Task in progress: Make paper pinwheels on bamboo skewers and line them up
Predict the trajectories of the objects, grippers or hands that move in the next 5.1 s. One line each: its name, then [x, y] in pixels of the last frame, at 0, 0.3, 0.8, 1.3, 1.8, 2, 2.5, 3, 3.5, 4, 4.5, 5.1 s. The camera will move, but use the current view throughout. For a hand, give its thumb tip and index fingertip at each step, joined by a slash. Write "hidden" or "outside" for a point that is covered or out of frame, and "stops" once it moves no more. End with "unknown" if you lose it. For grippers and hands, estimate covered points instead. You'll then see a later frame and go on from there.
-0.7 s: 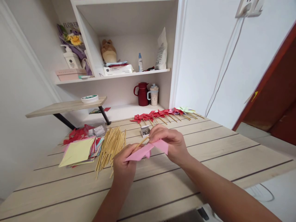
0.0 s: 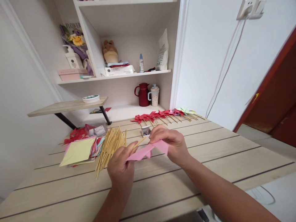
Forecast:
bamboo skewer: [134, 149] [135, 149] [138, 148] [135, 146] [136, 145] [138, 146] [140, 146] [142, 146] [143, 147] [143, 147] [144, 147] [142, 153]
left hand: [134, 149]/[139, 142] [134, 149]/[139, 142] [140, 149]/[139, 141] [138, 147]/[141, 149] [138, 146]/[143, 152] [140, 147]/[144, 154] [141, 149]/[145, 156] [140, 150]/[142, 163] [141, 151]/[143, 164] [139, 152]/[145, 159] [138, 155]/[143, 151] [139, 158]/[142, 152]

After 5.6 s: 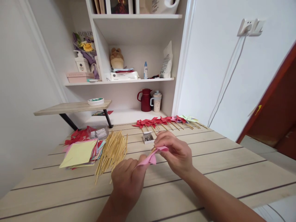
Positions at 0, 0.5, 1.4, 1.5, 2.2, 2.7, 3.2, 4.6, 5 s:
pink paper pinwheel: [153, 155] [150, 153] [152, 151] [153, 152] [152, 152] [151, 151] [153, 153] [152, 150] [154, 149]
bamboo skewer: [146, 158] [143, 154] [143, 156] [143, 155] [143, 155] [142, 154] [143, 154] [141, 150] [143, 151]
left hand: [145, 162]/[146, 162] [141, 159]/[144, 156] [141, 159]/[143, 154] [141, 160]/[144, 154] [141, 160]/[144, 154] [138, 160]/[143, 154] [142, 161]/[143, 154] [137, 152]/[141, 149] [139, 154]/[142, 153]
right hand: [157, 148]/[154, 149] [154, 147]/[151, 144] [154, 147]/[153, 141] [154, 148]/[153, 144] [154, 147]/[153, 146] [154, 147]/[154, 141] [155, 146]/[153, 147] [158, 144]/[157, 145] [160, 143]/[158, 145]

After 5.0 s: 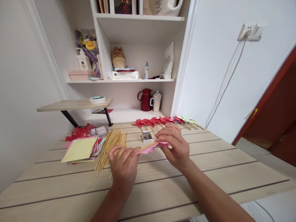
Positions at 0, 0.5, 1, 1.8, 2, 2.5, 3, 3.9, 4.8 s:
pink paper pinwheel: [152, 147] [153, 147] [153, 144] [134, 129] [131, 128] [130, 128] [136, 130] [128, 129] [145, 118]
bamboo skewer: [142, 148] [142, 148] [142, 147] [129, 145] [126, 144] [128, 142] [135, 144] [132, 146] [148, 134]
left hand: [138, 150]/[141, 150] [136, 150]/[141, 149] [136, 150]/[140, 148] [132, 142]/[132, 144] [131, 142]/[131, 144] [130, 142]/[131, 143] [139, 145]/[139, 145] [135, 143]/[136, 144] [137, 145]/[138, 145]
right hand: [158, 141]/[156, 142] [159, 141]/[156, 140] [158, 139]/[158, 131] [155, 137]/[158, 122] [152, 136]/[154, 124] [136, 153]/[137, 153] [136, 156]/[137, 144] [138, 147]/[136, 152] [148, 139]/[150, 142]

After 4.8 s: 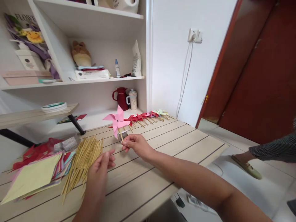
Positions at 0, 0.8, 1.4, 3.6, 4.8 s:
pink paper pinwheel: [117, 121] [156, 112] [150, 112] [138, 119] [138, 119]
bamboo skewer: [122, 137] [161, 120] [155, 120] [141, 126] [141, 126]
left hand: [110, 152]/[113, 151] [130, 171]/[133, 175] [129, 176]/[133, 178] [129, 180]/[133, 178] [120, 166]/[124, 163]
right hand: [121, 142]/[124, 145] [160, 123]/[162, 122] [157, 123]/[156, 126] [147, 125]/[147, 126] [122, 144]/[126, 149]

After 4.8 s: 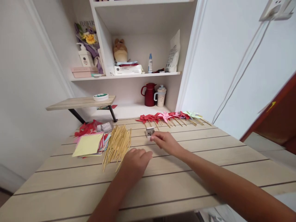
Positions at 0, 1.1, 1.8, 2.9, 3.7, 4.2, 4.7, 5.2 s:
yellow paper square: [88, 144] [91, 143] [92, 141] [145, 134] [157, 133] [150, 137] [143, 135] [139, 133]
left hand: [148, 157]/[152, 156] [88, 152]/[93, 142] [89, 149]/[93, 143] [143, 143]/[149, 143] [135, 130]/[141, 129] [150, 139]/[149, 136] [145, 135]/[143, 130] [141, 133]/[138, 127]
right hand: [152, 138]/[154, 143] [149, 153]/[153, 160] [149, 154]/[154, 160] [146, 130]/[141, 132] [155, 135]/[153, 128] [153, 141]/[151, 135] [154, 136]/[154, 127] [148, 147]/[142, 142]

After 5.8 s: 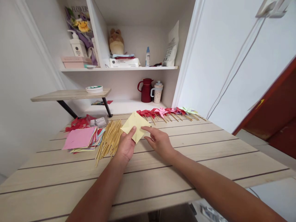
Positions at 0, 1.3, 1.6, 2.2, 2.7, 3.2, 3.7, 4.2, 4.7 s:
yellow paper square: [136, 126] [142, 124] [142, 124] [149, 131] [150, 132] [151, 126] [147, 125] [146, 126] [143, 127]
left hand: [137, 127]/[136, 122] [145, 130]/[143, 125] [146, 131]/[143, 126] [149, 135]/[147, 134] [152, 138]/[149, 136] [149, 132]/[144, 124] [147, 130]/[144, 128] [148, 130]/[146, 128] [145, 130]/[143, 128]
right hand: [146, 137]/[141, 130] [150, 130]/[151, 134] [150, 131]/[151, 135] [154, 125]/[154, 115] [152, 134]/[153, 132] [152, 125]/[152, 123] [149, 125]/[149, 123] [148, 126]/[149, 125] [150, 125]/[150, 124]

